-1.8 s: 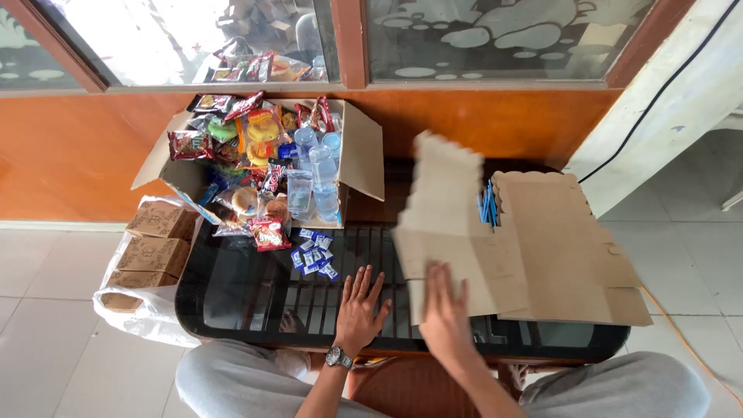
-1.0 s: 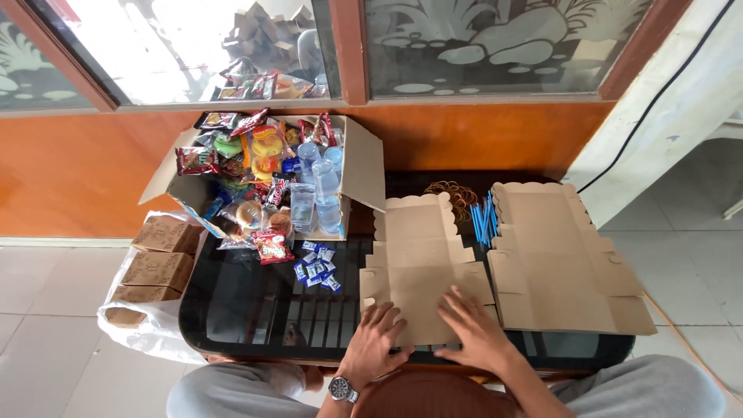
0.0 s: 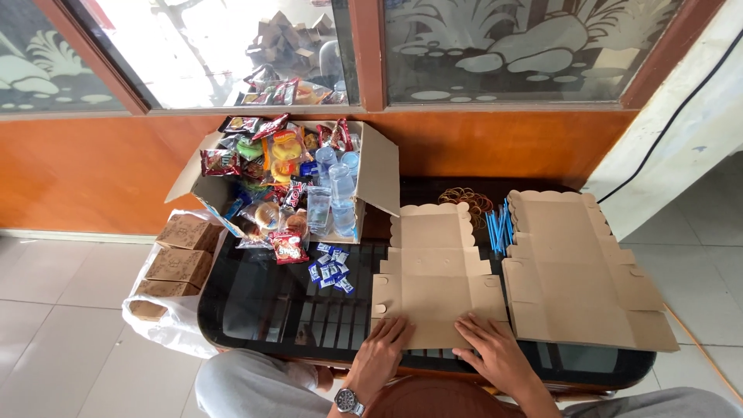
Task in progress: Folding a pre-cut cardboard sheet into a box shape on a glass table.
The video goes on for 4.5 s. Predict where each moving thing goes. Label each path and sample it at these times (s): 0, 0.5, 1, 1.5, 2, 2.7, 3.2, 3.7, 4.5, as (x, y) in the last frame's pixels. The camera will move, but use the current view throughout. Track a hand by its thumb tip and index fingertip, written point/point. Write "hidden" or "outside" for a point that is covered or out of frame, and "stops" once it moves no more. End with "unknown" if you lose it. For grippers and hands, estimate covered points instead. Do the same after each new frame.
left hand: (391, 348)/(413, 325) (408, 357)/(409, 327) (395, 326)/(393, 316) (386, 306)/(380, 288) (442, 342)/(440, 311) (439, 341)/(440, 313) (445, 348)/(442, 317) (443, 346)/(435, 317) (402, 331)/(397, 314)
right hand: (456, 353)/(455, 322) (466, 351)/(461, 328) (482, 340)/(477, 322) (483, 312)/(498, 288) (481, 308)/(490, 290) (447, 327)/(442, 309) (448, 332)/(444, 315) stops

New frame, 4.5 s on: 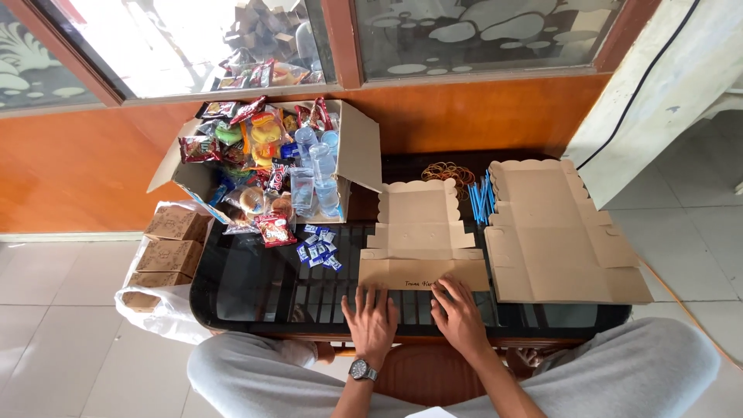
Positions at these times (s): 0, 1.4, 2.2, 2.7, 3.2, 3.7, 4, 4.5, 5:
pre-cut brown cardboard sheet: (421, 238) (419, 240) (419, 240) (419, 240) (421, 240) (420, 241) (417, 242) (415, 252) (415, 278)
left hand: (390, 301)/(385, 286) (436, 320)/(429, 291) (390, 304)/(388, 294) (379, 302)/(374, 294) (434, 314)/(429, 290) (397, 304)/(396, 294) (392, 301)/(387, 293) (391, 313)/(388, 283) (378, 343)/(387, 309)
right hand: (435, 302)/(432, 288) (435, 309)/(433, 291) (436, 305)/(432, 290) (435, 305)/(433, 290) (437, 305)/(433, 290) (437, 304)/(432, 290) (438, 301)/(435, 280) (442, 312)/(436, 284) (454, 347)/(440, 315)

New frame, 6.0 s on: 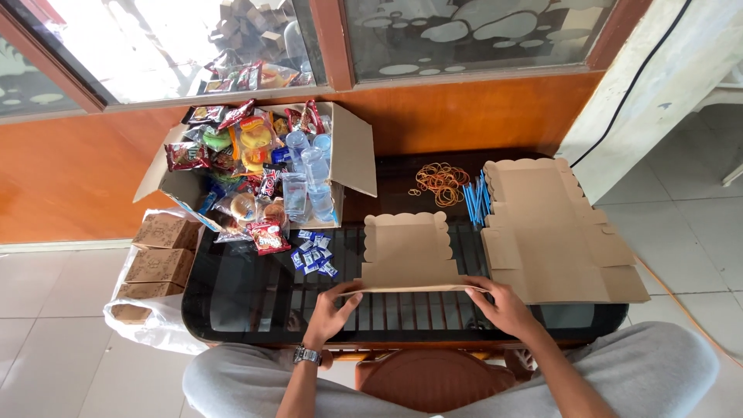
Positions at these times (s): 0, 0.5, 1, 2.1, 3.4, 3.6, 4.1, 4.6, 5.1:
left hand: (360, 294)/(364, 284) (356, 285)/(347, 266) (350, 286)/(340, 266) (405, 317)/(410, 298) (404, 250)/(396, 250) (420, 260)/(408, 254) (423, 255)/(411, 250) stops
right hand: (470, 291)/(459, 278) (473, 281)/(475, 265) (468, 280)/(487, 254) (436, 299)/(432, 288) (433, 303)/(428, 287) (433, 301)/(428, 285) (437, 295)/(431, 280) stops

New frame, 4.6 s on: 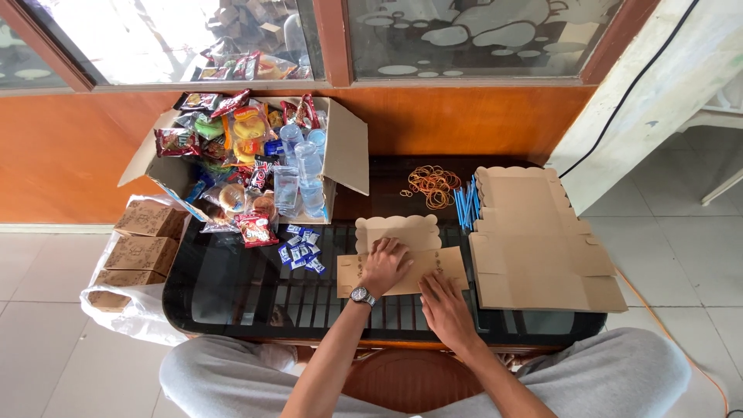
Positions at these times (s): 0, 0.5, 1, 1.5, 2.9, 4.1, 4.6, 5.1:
left hand: (412, 261)/(406, 251) (411, 260)/(406, 253) (409, 255)/(398, 249) (413, 262)/(403, 251) (413, 266)/(404, 258) (412, 261)/(405, 257) (434, 303)/(430, 280) (412, 319)/(409, 287)
right hand: (422, 299)/(419, 282) (422, 302)/(424, 281) (454, 277)/(471, 258) (460, 274)/(469, 260) (412, 310)/(414, 295) (408, 308)/(413, 284) (413, 311)/(419, 291) (411, 309)/(413, 284)

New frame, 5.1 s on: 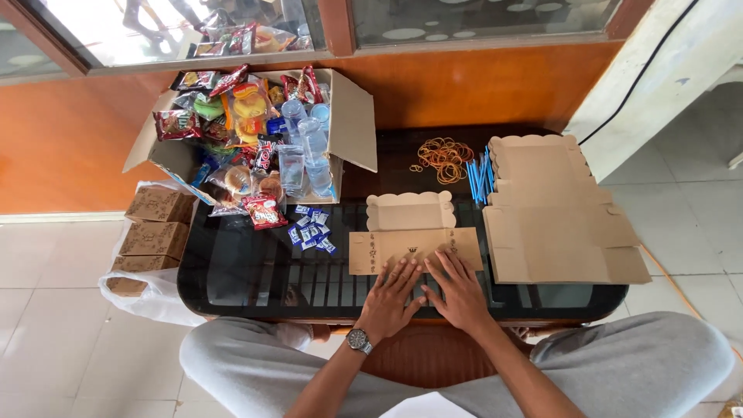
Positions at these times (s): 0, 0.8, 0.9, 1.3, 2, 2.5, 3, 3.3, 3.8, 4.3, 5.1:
pre-cut brown cardboard sheet: (412, 235) (413, 234) (413, 235) (414, 242) (413, 248) stops
left hand: (425, 298)/(421, 266) (385, 288)/(384, 272) (381, 286)/(380, 274) (368, 288)/(369, 286) (394, 243)/(406, 209) (393, 235)/(412, 206) (396, 245)/(412, 217) (399, 244)/(413, 223) (395, 243)/(410, 224) (396, 243)/(413, 221) (404, 242)/(413, 224)
right hand: (424, 287)/(426, 262) (423, 287)/(425, 261) (423, 287)/(426, 263) (428, 284)/(433, 273) (426, 270)/(430, 212) (439, 252)/(413, 201) (434, 272)/(421, 221) (435, 272)/(425, 225) (435, 273)/(410, 221) (434, 271)/(424, 219) (430, 268)/(444, 216)

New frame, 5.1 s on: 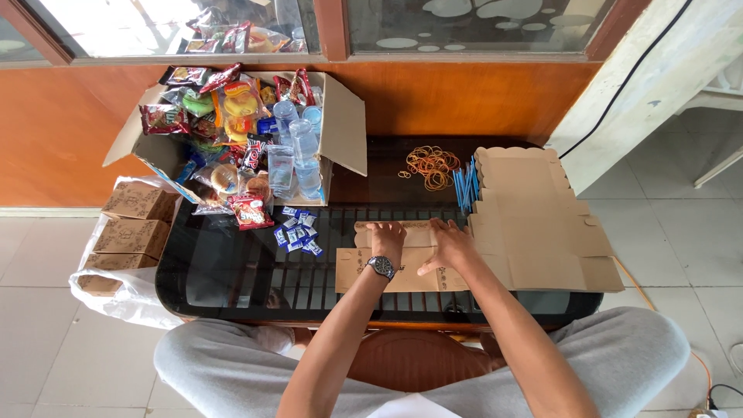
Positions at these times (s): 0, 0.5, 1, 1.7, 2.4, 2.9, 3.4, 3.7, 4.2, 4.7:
left hand: (391, 246)/(401, 229) (398, 250)/(415, 228) (390, 240)/(403, 221) (361, 245)/(365, 221) (361, 243)/(370, 220) (360, 244)/(369, 221) (362, 245)/(368, 221) (360, 251)/(368, 221) (365, 262)/(368, 222) (372, 281)/(372, 240)
right hand: (417, 273)/(431, 222) (416, 275)/(429, 223) (417, 272)/(429, 223) (420, 271)/(431, 222) (397, 237)/(382, 225) (425, 270)/(409, 225) (409, 234)/(414, 221) (401, 223)/(399, 216) (398, 225)/(400, 218) (403, 220)/(400, 220)

